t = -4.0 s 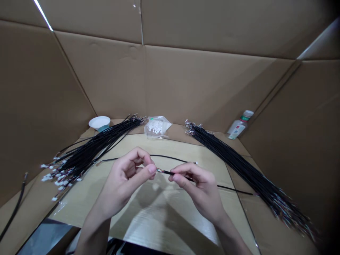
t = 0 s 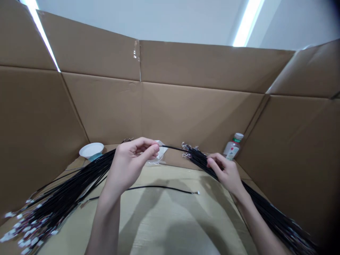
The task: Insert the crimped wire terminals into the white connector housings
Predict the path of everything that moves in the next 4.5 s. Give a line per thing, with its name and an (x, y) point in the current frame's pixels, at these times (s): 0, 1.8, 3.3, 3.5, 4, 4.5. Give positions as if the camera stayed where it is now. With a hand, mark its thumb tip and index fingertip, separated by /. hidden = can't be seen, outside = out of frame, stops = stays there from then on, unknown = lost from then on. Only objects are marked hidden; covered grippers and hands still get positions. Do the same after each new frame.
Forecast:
black cable with crimped terminals: (205, 157) (211, 188) (207, 175) (208, 174) (215, 175) (214, 175)
small white connector housing: hidden hidden (184, 159) (187, 160) (185, 150) (194, 153)
right hand: (208, 159)/(207, 163) (192, 159)/(190, 166) (191, 168)/(188, 168) (195, 168)/(191, 166) (199, 167)/(195, 161) (196, 166)/(192, 164)

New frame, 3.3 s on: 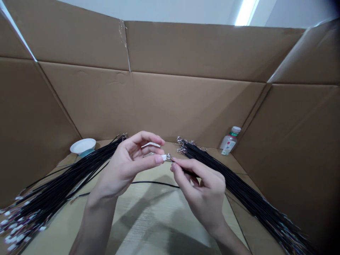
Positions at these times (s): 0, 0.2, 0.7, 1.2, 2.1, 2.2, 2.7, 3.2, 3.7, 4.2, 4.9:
black cable with crimped terminals: (191, 174) (192, 173) (198, 174) (198, 174) (235, 201) (234, 200) (229, 194) (231, 199) (238, 207) (235, 205) (237, 200)
small white connector housing: (164, 157) (167, 158) (167, 147) (174, 151) (167, 164) (166, 162) (171, 159) (172, 160) (173, 161) (183, 152) (183, 153)
left hand: (165, 158)/(160, 144) (169, 159)/(164, 144) (167, 144)/(168, 137) (171, 153)/(176, 147) (166, 165)/(180, 160) (165, 164)/(179, 159) (169, 161)/(178, 153) (168, 164)/(180, 160) (171, 162)/(179, 159) (185, 154)/(183, 144) (185, 156)/(183, 150)
right hand: (175, 166)/(171, 166) (178, 166)/(174, 164) (182, 165)/(178, 159) (180, 164)/(175, 162) (183, 158)/(178, 173) (180, 158)/(176, 173) (177, 158)/(174, 171) (180, 154)/(174, 171) (180, 154)/(179, 167) (188, 151)/(185, 153) (194, 156)/(191, 155)

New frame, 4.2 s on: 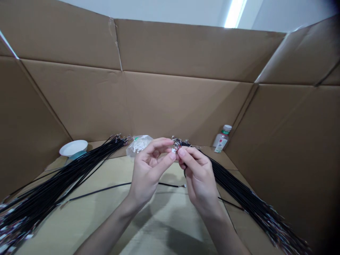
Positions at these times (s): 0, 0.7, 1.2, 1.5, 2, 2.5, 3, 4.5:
black cable with crimped terminals: (221, 199) (223, 194) (222, 194) (223, 194) (197, 171) (196, 171) (197, 170) (186, 174)
left hand: (175, 153)/(173, 143) (175, 154)/(173, 149) (178, 157)/(176, 151) (178, 157)/(175, 151) (180, 158)/(177, 155) (177, 155)/(174, 153) (179, 156)/(174, 156) (171, 164)/(180, 158)
right hand: (179, 150)/(176, 151) (183, 154)/(181, 153) (182, 158)/(180, 160) (183, 158)/(180, 160) (183, 159)/(181, 158) (183, 157)/(177, 157) (181, 156)/(180, 156) (182, 149)/(180, 151)

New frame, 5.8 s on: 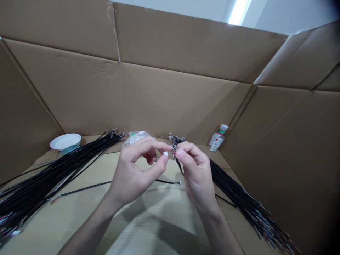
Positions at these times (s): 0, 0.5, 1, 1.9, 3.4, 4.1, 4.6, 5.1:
black cable with crimped terminals: (182, 171) (181, 170) (181, 170) (181, 172) (186, 190) (186, 180) (185, 180) (188, 184)
small white connector housing: (166, 153) (167, 149) (169, 151) hidden (171, 157) (177, 160) (176, 160) (175, 156)
left hand: (166, 155)/(173, 151) (168, 152)/(176, 144) (167, 154)/(175, 142) (167, 161)/(179, 161) (175, 157)/(172, 157) (180, 161)/(177, 161) (179, 160)/(174, 160) (179, 158)/(171, 157)
right hand: (175, 150)/(175, 157) (177, 146)/(176, 152) (178, 145)/(177, 152) (173, 148)/(172, 154) (178, 159)/(180, 164) (185, 161)/(186, 171) (182, 160)/(183, 169) (181, 156)/(183, 164)

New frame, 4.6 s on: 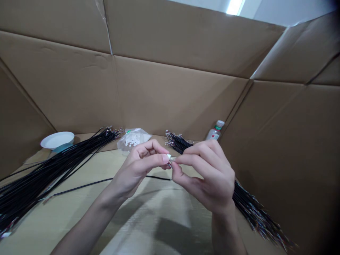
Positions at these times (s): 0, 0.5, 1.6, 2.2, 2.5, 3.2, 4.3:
black cable with crimped terminals: (178, 177) (180, 182) (180, 182) (180, 186) (178, 185) (185, 176) (200, 204)
black cable with white connector: (111, 178) (111, 178) (111, 178) (111, 178) (111, 178) (111, 178) (127, 190)
small white connector housing: (169, 157) (168, 153) (162, 144) (164, 146) (162, 143) (176, 143) (204, 144)
left hand: (172, 157)/(167, 157) (171, 154)/(163, 154) (162, 147)/(163, 145) (160, 151)/(173, 154) (158, 147)/(165, 148) (170, 163)/(174, 167) (174, 170)/(165, 175)
right hand: (176, 157)/(176, 166) (174, 153)/(176, 161) (167, 146)/(166, 150) (167, 144)/(167, 148) (166, 145)/(164, 145) (181, 142)/(184, 140) (204, 148)/(203, 149)

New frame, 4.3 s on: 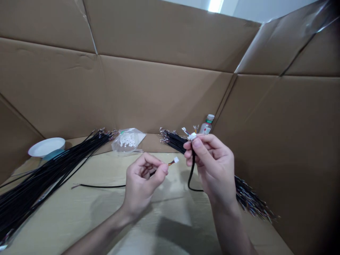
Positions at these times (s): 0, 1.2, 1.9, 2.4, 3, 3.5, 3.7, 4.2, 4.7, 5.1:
black cable with crimped terminals: (191, 188) (182, 178) (174, 194) (169, 199) (171, 200) (195, 197) (194, 196) (196, 201) (197, 201) (200, 200)
black cable with white connector: (124, 186) (119, 203) (89, 185) stops
small white connector housing: (192, 136) (172, 147) (164, 148) (160, 152) (161, 147) (156, 148) (155, 150) (152, 150) (149, 151) (150, 152)
left hand: (167, 163)/(160, 169) (165, 159)/(164, 171) (146, 148)/(150, 146) (148, 155)/(151, 154) (149, 161)/(153, 163) (149, 158)/(150, 160) (147, 156)/(149, 158) (149, 155)/(148, 157) (150, 155)/(141, 151) (147, 152)/(141, 146)
right hand: (192, 139)/(192, 140) (175, 146)/(176, 144) (164, 151)/(166, 157) (159, 156)/(162, 162) (161, 152)/(162, 156) (159, 155)/(166, 155) (158, 160)/(157, 157) (157, 161)/(153, 161) (156, 160)/(150, 161) (155, 165)/(145, 162)

